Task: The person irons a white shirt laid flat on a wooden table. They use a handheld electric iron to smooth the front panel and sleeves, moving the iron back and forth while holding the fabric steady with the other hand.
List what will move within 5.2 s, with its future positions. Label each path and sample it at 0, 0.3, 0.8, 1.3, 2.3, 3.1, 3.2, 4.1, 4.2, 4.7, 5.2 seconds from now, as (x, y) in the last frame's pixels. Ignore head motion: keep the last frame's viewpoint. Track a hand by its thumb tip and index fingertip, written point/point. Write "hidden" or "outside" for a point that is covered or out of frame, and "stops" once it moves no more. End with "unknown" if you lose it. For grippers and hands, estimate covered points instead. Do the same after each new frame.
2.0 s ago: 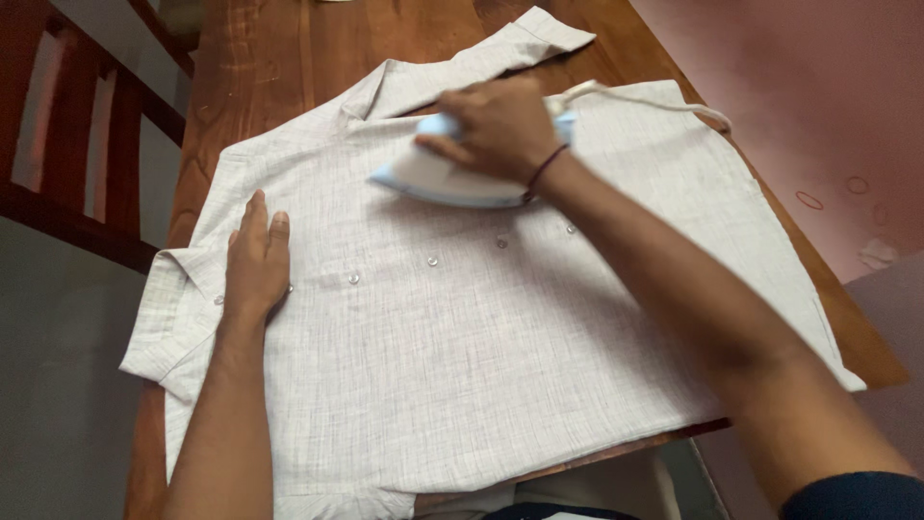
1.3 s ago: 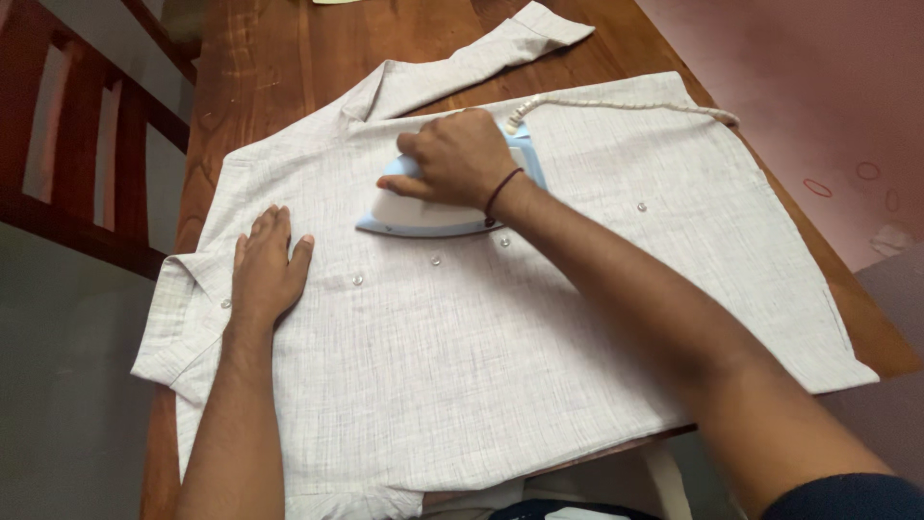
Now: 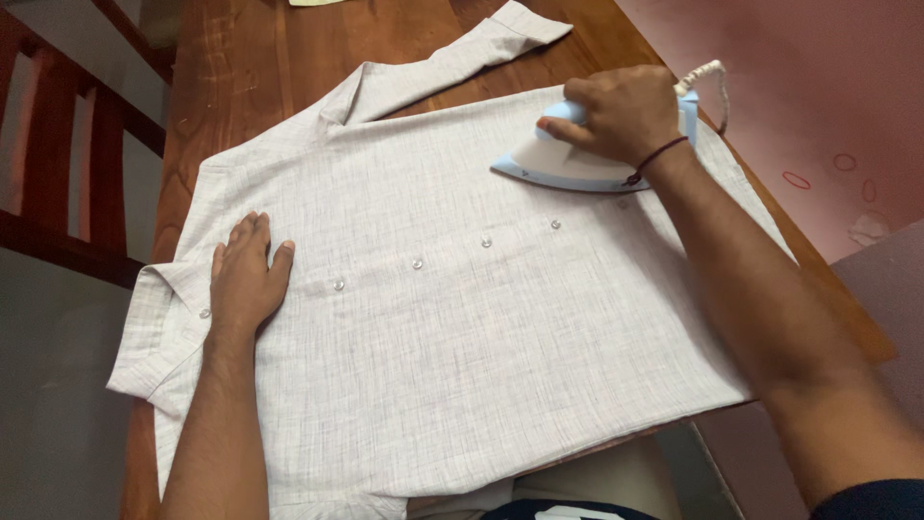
blue and white electric iron: (596, 149) (625, 139) (645, 115) (644, 120) (331, 226) (325, 200) (326, 197) (327, 222) (331, 223) (372, 189) (400, 205)
left hand: (288, 245)/(261, 216) (288, 245)/(261, 216) (288, 245)/(261, 216) (287, 246)/(260, 215) (147, 231)/(159, 204) (177, 226)/(183, 209) (185, 227)/(190, 209) (172, 223)/(170, 206) (176, 223)/(172, 207) (246, 227)/(239, 213) (262, 241)/(252, 217)
right hand: (540, 124)/(580, 109) (569, 101)/(616, 97) (593, 61)/(646, 68) (597, 91)/(644, 71) (286, 235)/(294, 194) (260, 202)/(280, 168) (259, 194)/(281, 164) (281, 238)/(288, 196) (286, 241)/(293, 199) (315, 189)/(339, 153) (354, 213)/(373, 175)

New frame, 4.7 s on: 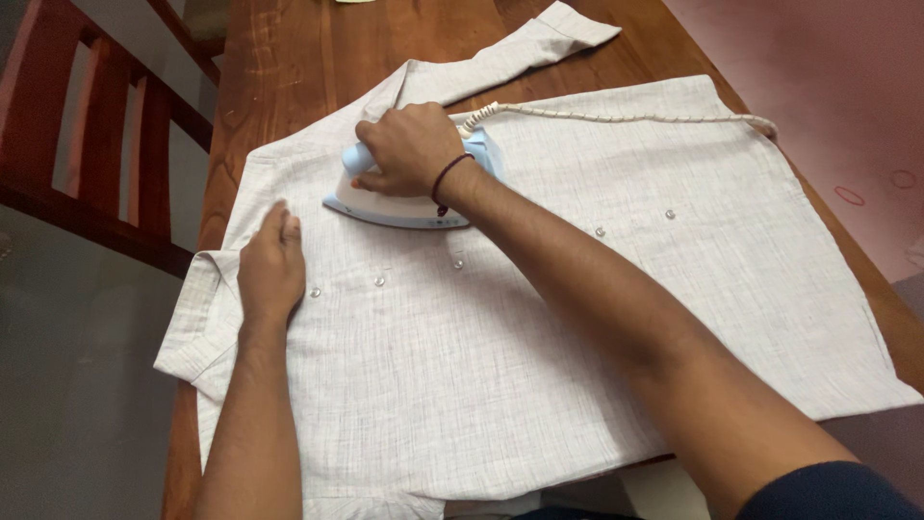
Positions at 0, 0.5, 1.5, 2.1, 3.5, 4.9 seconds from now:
blue and white electric iron: (413, 186) (441, 202) (471, 189) (484, 170) (498, 168) (504, 170)
left hand: (290, 219)/(282, 205) (302, 233)/(294, 209) (312, 235)/(293, 210) (311, 234)/(293, 209) (311, 236)/(294, 210) (364, 243)/(362, 210)
right hand: (358, 184)/(383, 149) (396, 209)/(416, 171) (425, 194)/(447, 160) (429, 155)/(458, 125) (441, 143)/(472, 120) (452, 153)/(480, 123)

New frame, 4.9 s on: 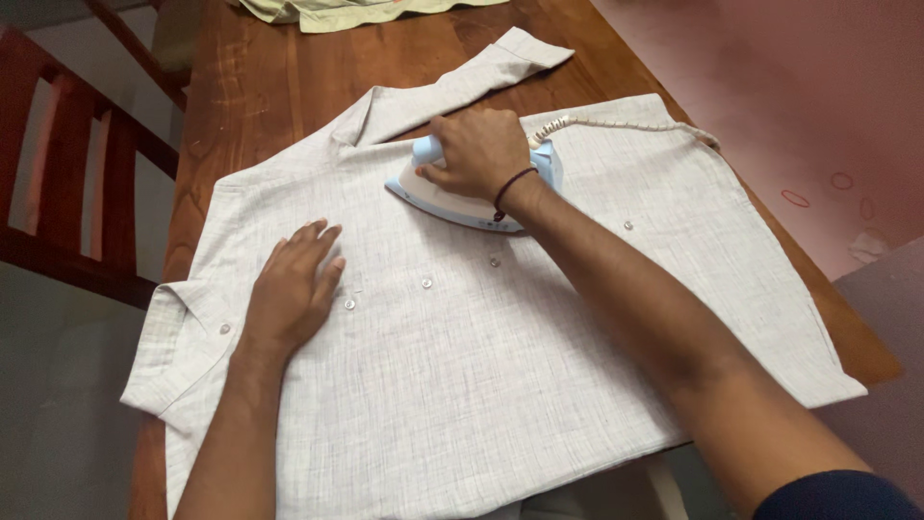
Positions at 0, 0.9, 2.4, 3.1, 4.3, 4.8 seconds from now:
blue and white electric iron: (474, 186) (501, 184) (545, 172) (556, 183) (589, 179) (608, 156)
left hand: (337, 262)/(334, 230) (279, 259)/(271, 230) (320, 253)/(296, 219) stops
right hand: (422, 172)/(449, 143) (452, 170)/(480, 143) (502, 171)/(522, 139) (545, 192)/(532, 156) (570, 188)/(559, 151) (571, 154)/(587, 121)

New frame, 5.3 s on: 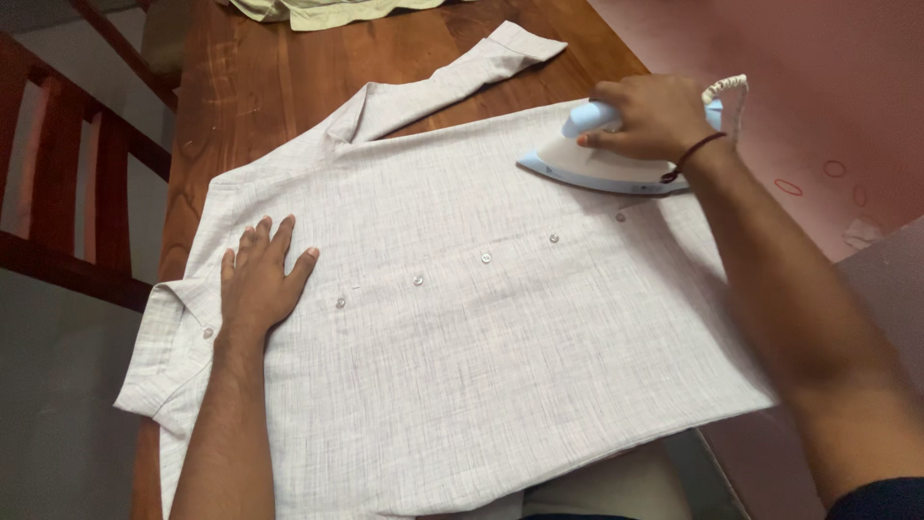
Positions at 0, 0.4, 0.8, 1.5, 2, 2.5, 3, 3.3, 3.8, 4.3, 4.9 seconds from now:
blue and white electric iron: (621, 150) (629, 165) (627, 145) (481, 167) (338, 225) (364, 215) (404, 203) (426, 192) (458, 179) (482, 173) (512, 166)
left hand: (314, 254)/(289, 220) (313, 253)/(287, 220) (312, 252)/(287, 219) (288, 235)/(254, 205) (225, 233)/(189, 200) (293, 249)/(262, 223) stops
right hand: (582, 144)/(603, 113) (608, 171)/(609, 126) (587, 139)/(614, 106) (447, 158)/(440, 112) (283, 225)/(287, 194) (291, 192)/(311, 166) (338, 167)/(360, 149) (362, 157)/(387, 140) (399, 142)/(423, 126) (424, 136)/(447, 119) (458, 134)/(476, 109)

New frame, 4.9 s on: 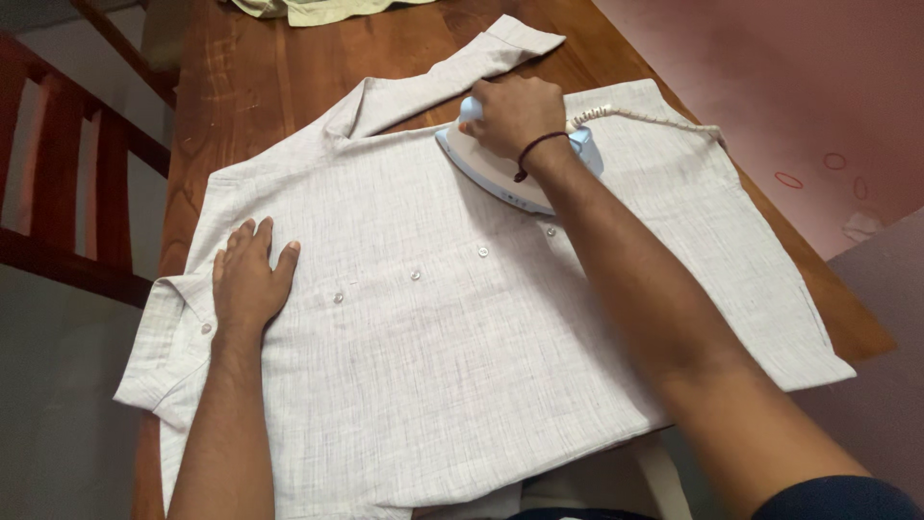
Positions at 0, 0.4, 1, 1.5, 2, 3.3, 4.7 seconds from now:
blue and white electric iron: (517, 160) (541, 154) (579, 147) (598, 146) (626, 145) (585, 149) (331, 198)
left hand: (295, 246)/(265, 220) (296, 246)/(267, 221) (296, 246)/(266, 220) (295, 246)/(265, 221) (295, 247)/(265, 221) (295, 246)/(263, 219) (236, 259)/(215, 212)
right hand: (462, 128)/(481, 102) (487, 122)/(505, 99) (530, 112)/(553, 93) (550, 109)/(577, 91) (578, 104)/(604, 89) (545, 114)/(566, 80) (262, 187)/(281, 166)

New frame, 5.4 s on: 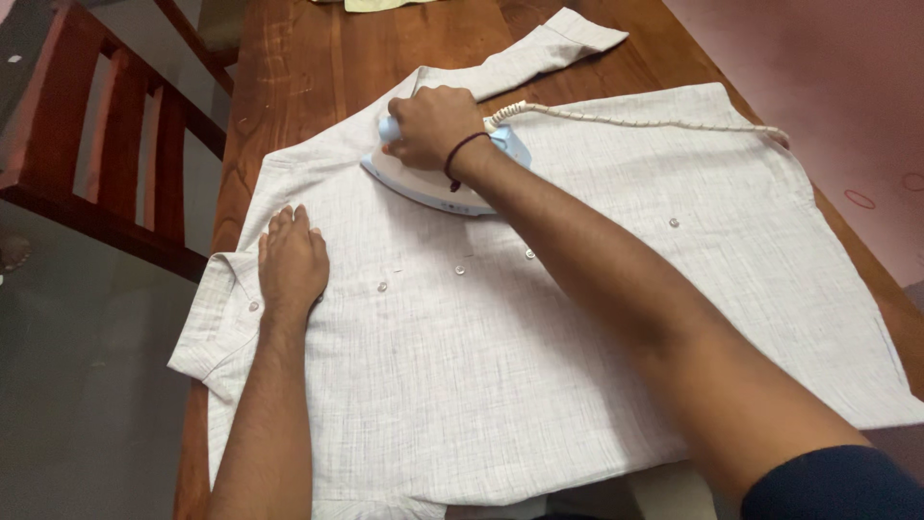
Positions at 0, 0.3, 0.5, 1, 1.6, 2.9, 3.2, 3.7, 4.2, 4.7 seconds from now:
blue and white electric iron: (445, 170) (457, 170) (474, 161) (483, 169) (525, 157) (558, 157) (562, 151) (578, 149) (586, 155) (596, 151)
right hand: (387, 150)/(403, 124) (411, 162)/(418, 136) (419, 142)/(439, 117) (447, 167)/(446, 135) (480, 147)/(487, 118) (522, 152)/(522, 114) (522, 135)/(531, 103) (536, 137)/(541, 100) (554, 156)/(553, 119) (558, 146)/(569, 110)

